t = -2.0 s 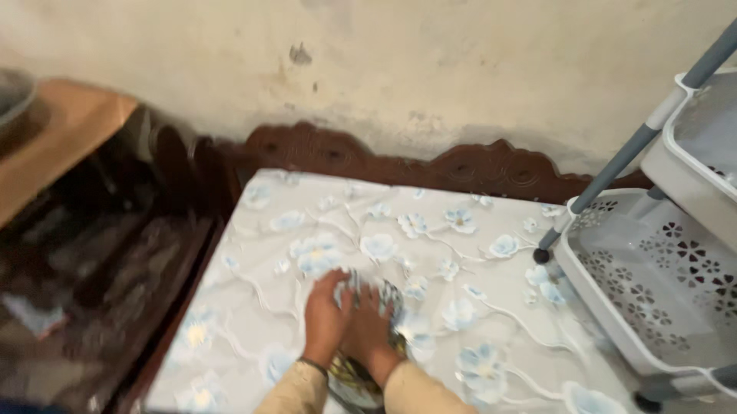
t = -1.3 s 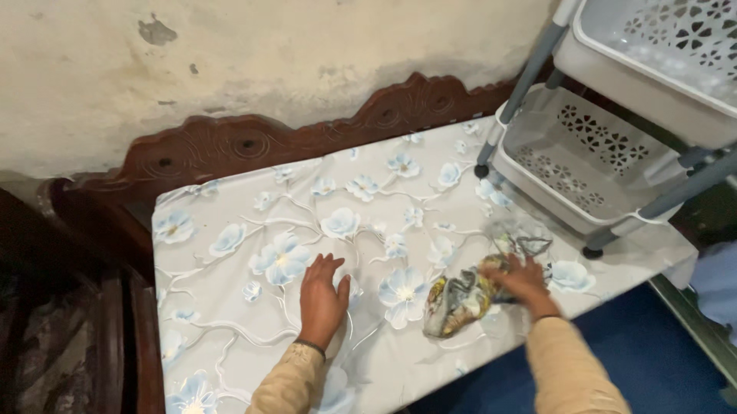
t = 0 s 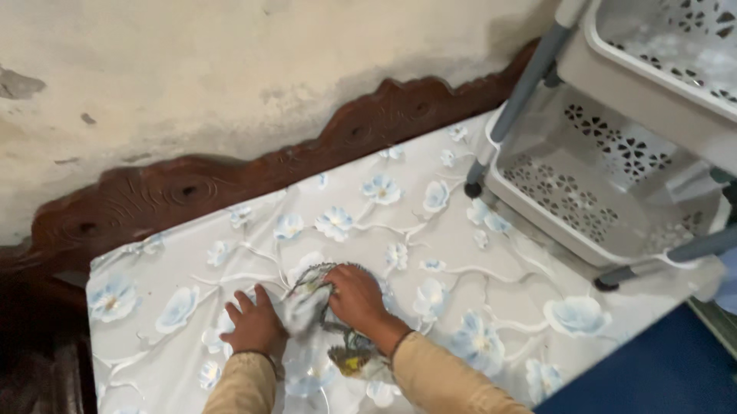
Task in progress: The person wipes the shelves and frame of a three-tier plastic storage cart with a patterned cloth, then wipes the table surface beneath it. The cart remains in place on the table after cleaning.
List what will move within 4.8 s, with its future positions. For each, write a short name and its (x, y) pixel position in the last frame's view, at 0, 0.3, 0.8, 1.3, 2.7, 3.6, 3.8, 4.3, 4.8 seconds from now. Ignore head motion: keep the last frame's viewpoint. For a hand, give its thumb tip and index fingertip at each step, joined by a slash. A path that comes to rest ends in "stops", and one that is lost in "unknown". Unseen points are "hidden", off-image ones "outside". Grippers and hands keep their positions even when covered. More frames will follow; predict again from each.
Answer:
patterned cloth: (328, 316) (401, 203) (361, 199) (312, 265) (400, 342) outside (345, 394) outside outside
left hand: (299, 332)/(256, 284) (300, 333)/(257, 287) (302, 337)/(260, 289) (297, 339)/(256, 297) (407, 364)/(409, 321) outside (370, 408)/(364, 378) outside outside
right hand: (341, 285)/(335, 272) (422, 160)/(425, 142) (339, 195)/(345, 187) (327, 224)/(317, 222) (446, 321)/(442, 292) (401, 307)/(400, 286) (376, 315)/(372, 296) (375, 324)/(369, 303) (375, 321)/(368, 305)

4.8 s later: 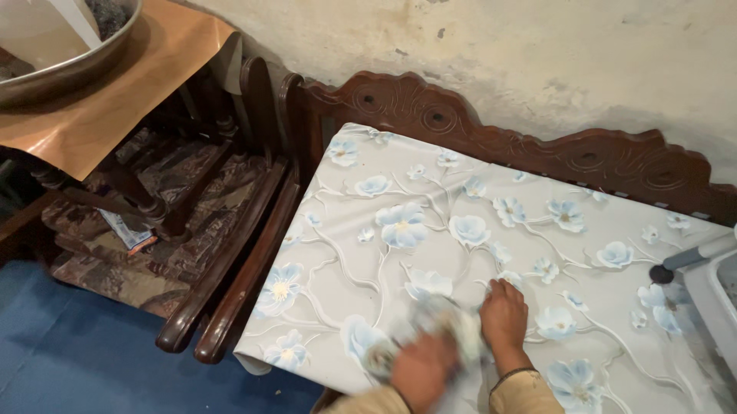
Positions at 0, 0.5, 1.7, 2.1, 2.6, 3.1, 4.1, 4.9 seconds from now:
patterned cloth: (428, 334) (219, 292) (331, 315) outside (487, 353) (453, 320) (421, 324) (564, 243)
left hand: (438, 353)/(446, 340) (232, 299)/(235, 280) (310, 243)/(307, 239) (315, 259)/(310, 246) (348, 321)/(361, 305) (357, 330)/(366, 300) (341, 273)/(331, 244) (333, 234)/(330, 210)
right hand: (490, 296)/(493, 282) (482, 295)/(490, 279) (332, 347)/(317, 311) outside (465, 363)/(481, 330) (429, 341)/(442, 297) (403, 350)/(403, 303) (548, 226)/(568, 237)

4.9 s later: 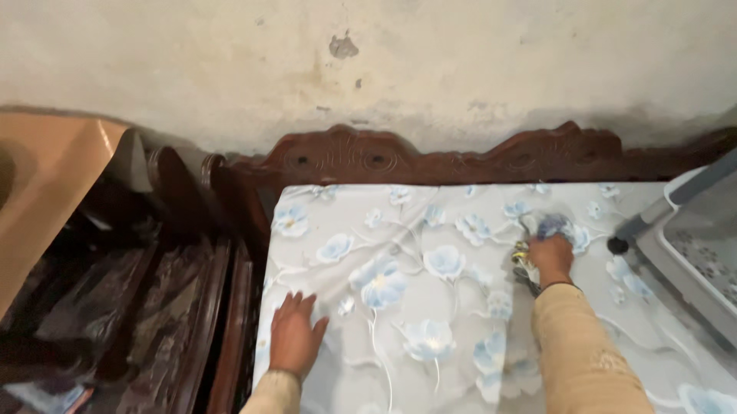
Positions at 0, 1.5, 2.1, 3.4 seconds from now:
patterned cloth: (541, 247) (443, 314) hidden hidden
left hand: (323, 321)/(312, 295) (432, 286)/(438, 272) (718, 287)/outside outside
right hand: (522, 235)/(542, 239) (458, 317)/(461, 305) outside outside

